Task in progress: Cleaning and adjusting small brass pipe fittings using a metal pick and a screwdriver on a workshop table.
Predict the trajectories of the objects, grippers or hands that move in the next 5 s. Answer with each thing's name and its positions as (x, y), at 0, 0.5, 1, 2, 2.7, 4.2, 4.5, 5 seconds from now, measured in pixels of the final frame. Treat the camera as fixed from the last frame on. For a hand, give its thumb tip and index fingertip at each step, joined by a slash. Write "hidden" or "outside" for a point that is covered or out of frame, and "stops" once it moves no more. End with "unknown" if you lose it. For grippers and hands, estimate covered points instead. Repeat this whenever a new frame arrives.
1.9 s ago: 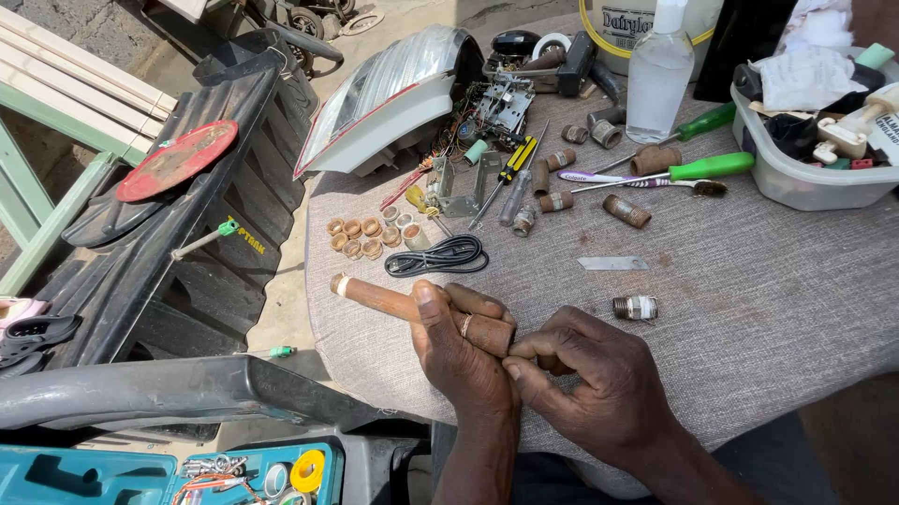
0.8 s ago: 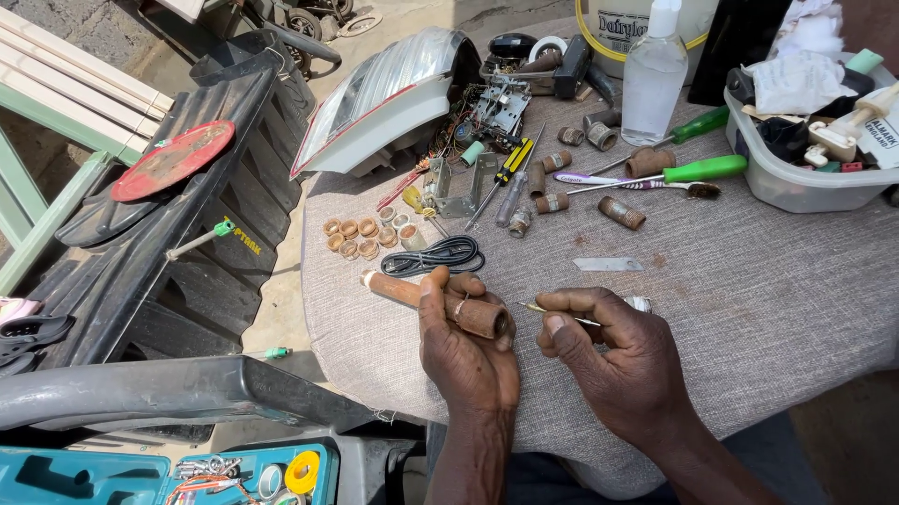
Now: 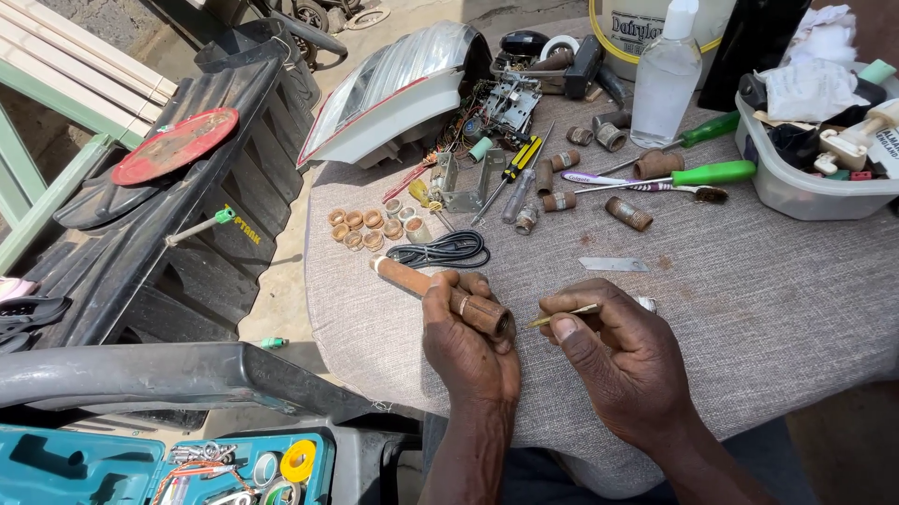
rusty pipe with coupling: (441, 295) (447, 287) (450, 284) (457, 283) (458, 281) (468, 285) (462, 281) (460, 278)
thin brass pick: (566, 316) (555, 318) (548, 327) (565, 314) (529, 334) (519, 346) (532, 344) (565, 317)
left hand: (440, 280)/(458, 278) (445, 270)/(461, 285) (454, 267)/(465, 280) (448, 271)/(477, 256) (450, 267)/(476, 257) (459, 268)/(487, 259) (453, 269)/(483, 254) (439, 267)/(479, 245)
right hand: (560, 321)/(545, 308) (552, 326)/(546, 308) (544, 334)/(533, 321) (570, 319)/(565, 306) (543, 348)/(532, 332) (532, 351)/(521, 335) (531, 351)/(525, 337) (576, 321)/(570, 309)

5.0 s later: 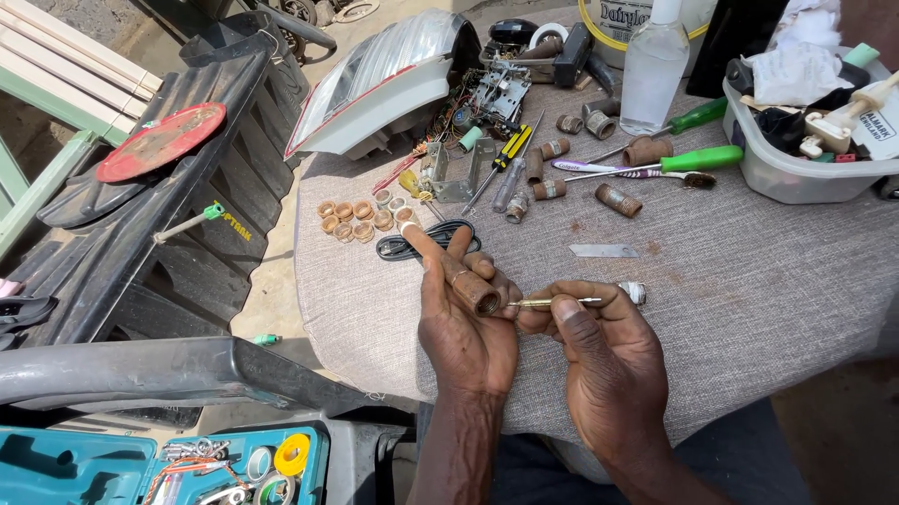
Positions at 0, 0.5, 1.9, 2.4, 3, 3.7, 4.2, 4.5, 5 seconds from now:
thin brass pick: (555, 302) (555, 297) (529, 323) (525, 325) (530, 326) (527, 309) stops
left hand: (428, 254)/(469, 232) (404, 252)/(463, 261) (447, 256)/(476, 263) (441, 258)/(470, 260) stops
right hand: (565, 305)/(559, 294) (565, 298)/(555, 287) (530, 329)/(520, 310) (524, 331)/(507, 316) (527, 331)/(512, 318) (530, 318)/(537, 284) (530, 325)/(528, 302) (529, 321)/(524, 293) (529, 322)/(531, 295)

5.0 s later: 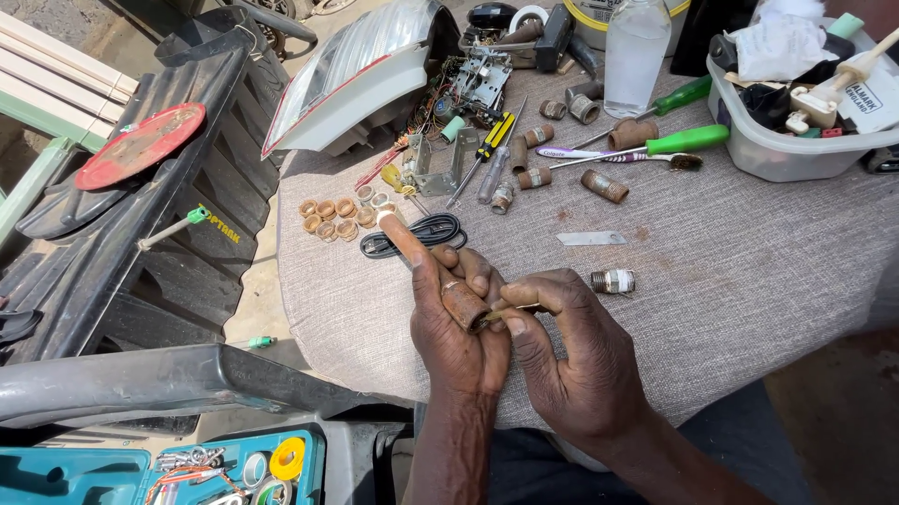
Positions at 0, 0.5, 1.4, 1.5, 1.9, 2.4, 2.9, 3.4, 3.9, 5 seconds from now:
left hand: (420, 255)/(452, 261) (424, 255)/(458, 265) (427, 255)/(459, 263) (425, 254)/(458, 261) (427, 252)/(459, 264) (429, 254)/(461, 264) (410, 251)/(442, 261) (419, 255)/(454, 265) (426, 256)/(462, 271) (402, 249)/(454, 260)
right hand: (514, 318)/(515, 290) (507, 322)/(507, 304) (509, 311)/(502, 291) (503, 314)/(497, 301) (501, 320)/(522, 313) (506, 315)/(518, 313) (529, 307)/(527, 315) (508, 311)/(510, 308) (505, 310)/(518, 316) (520, 313)/(528, 319)

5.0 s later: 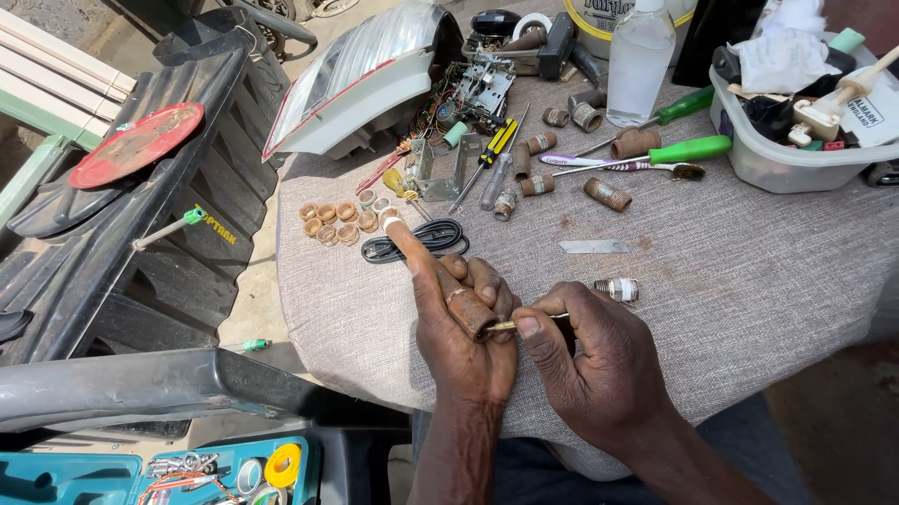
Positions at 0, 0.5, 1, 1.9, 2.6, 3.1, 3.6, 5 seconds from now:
thin brass pick: (525, 321) (551, 309) (534, 317) (515, 325) (509, 335) (512, 337) stops
left hand: (406, 253)/(458, 264) (431, 253)/(484, 227) (417, 254)/(481, 239) (416, 257)/(469, 251) (409, 263)/(419, 213) (402, 260)/(451, 262) (411, 263)/(403, 204) (445, 249)/(479, 251)
right hand: (525, 318)/(533, 325) (551, 300)/(573, 333) (532, 316)/(537, 317) (519, 323)/(513, 330) (513, 331)/(508, 345) (513, 335)/(521, 339) (516, 331)/(518, 351) (516, 333)/(529, 336)

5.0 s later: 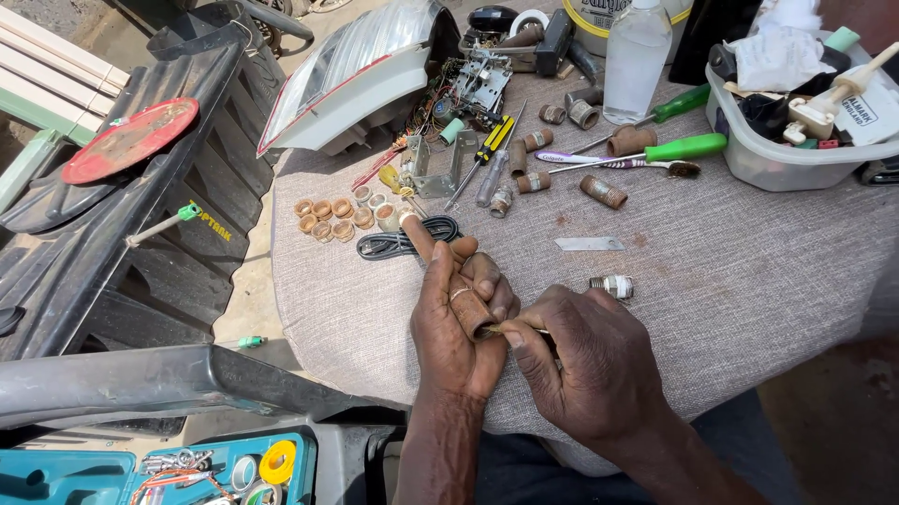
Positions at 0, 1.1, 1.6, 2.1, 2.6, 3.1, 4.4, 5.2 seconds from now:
thin brass pick: (513, 330) (510, 332) (510, 333) (500, 332) (515, 331) (506, 335) (523, 329) (529, 318)
left hand: (441, 246)/(475, 249) (401, 244)/(466, 260) (404, 238)/(460, 268) (400, 245)/(457, 273) (427, 253)/(417, 212) (400, 254)/(451, 276) (430, 254)/(456, 218) (421, 240)/(474, 231)
right hand: (512, 330)/(525, 333) (517, 330)/(531, 340) (514, 326)/(520, 356) (512, 336)/(521, 335) (515, 328)/(533, 340) (510, 324)/(513, 361) (527, 317)/(543, 357) (530, 317)/(547, 326)

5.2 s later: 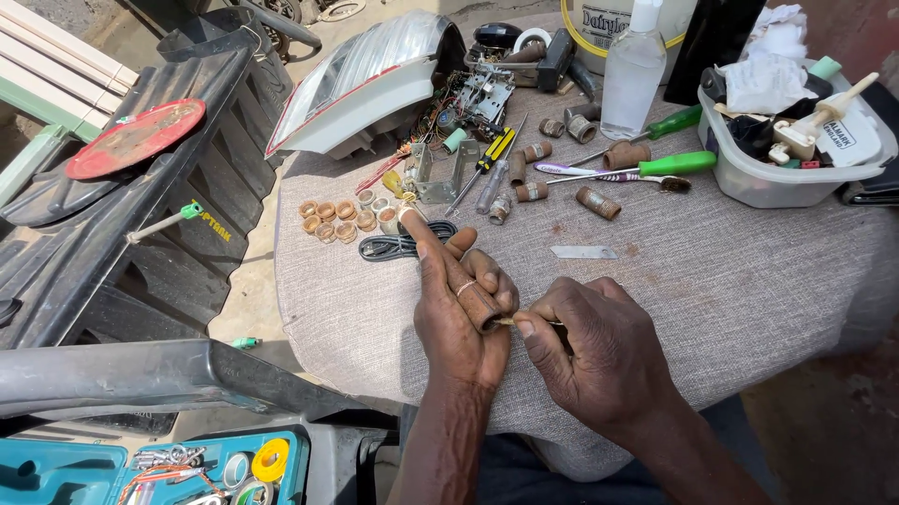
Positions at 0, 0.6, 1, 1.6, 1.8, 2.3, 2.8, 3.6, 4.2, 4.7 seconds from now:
rusty pipe with coupling: (449, 269) (449, 188) (470, 73) (475, 115) (468, 127) (490, 126) (495, 130) (485, 138) (497, 135) (493, 143)
thin brass pick: (524, 321) (576, 261) (581, 91) (559, 104) (576, 106) (574, 160) (561, 166) (545, 177) (559, 170) (544, 181)
left hand: (422, 244)/(474, 237) (418, 163)/(479, 138) (437, 55)/(502, 25) (456, 94)/(499, 83) (445, 100)/(485, 96) (473, 100)/(511, 105) (474, 101)/(513, 114) (465, 113)/(500, 124) (482, 108)/(515, 124) (497, 98)/(510, 127)
right hand: (525, 320)/(541, 329) (586, 249)/(576, 281) (595, 70)/(576, 110) (554, 90)/(554, 121) (584, 89)/(581, 121) (571, 145)/(577, 169) (575, 147)/(572, 169) (553, 162)/(563, 174) (561, 151)/(551, 188) (548, 166)/(565, 178)

